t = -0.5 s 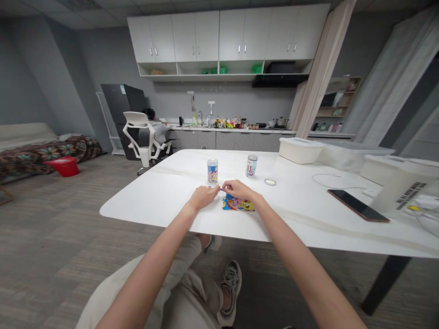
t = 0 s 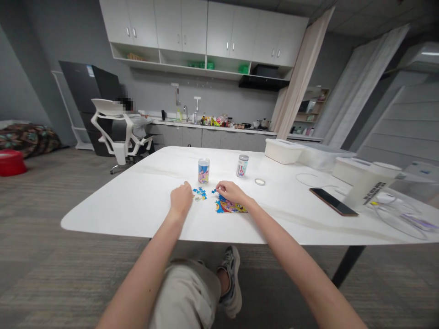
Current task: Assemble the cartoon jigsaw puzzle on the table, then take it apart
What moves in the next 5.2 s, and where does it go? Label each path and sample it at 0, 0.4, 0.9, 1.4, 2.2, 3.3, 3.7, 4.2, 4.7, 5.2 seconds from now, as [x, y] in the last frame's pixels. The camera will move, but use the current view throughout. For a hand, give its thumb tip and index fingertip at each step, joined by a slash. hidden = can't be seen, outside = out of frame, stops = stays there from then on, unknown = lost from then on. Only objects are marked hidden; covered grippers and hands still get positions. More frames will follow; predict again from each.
left hand: [187, 190]/[187, 189] [186, 191]/[186, 195] [191, 195]/[190, 197] [203, 194]/[202, 195] [217, 204]/[215, 202] [216, 202]/[217, 200] stops
right hand: [218, 190]/[216, 191] [218, 194]/[217, 195] [216, 197]/[213, 198] [219, 205]/[218, 201] [219, 205]/[221, 202] [222, 207]/[222, 204] [221, 209]/[224, 204] stops

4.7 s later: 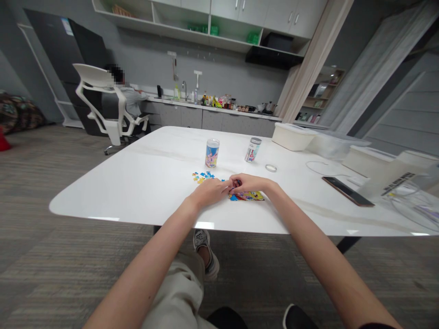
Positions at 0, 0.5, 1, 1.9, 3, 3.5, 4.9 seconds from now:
small blue patterned jigsaw piece: hidden hidden hidden [213, 183] [213, 186] [213, 189] [228, 193]
left hand: [228, 189]/[229, 187] [228, 189]/[229, 187] [230, 184]/[228, 188] [214, 182]/[212, 186] [214, 188]/[214, 188] [214, 192]/[214, 191] [231, 189]/[226, 193]

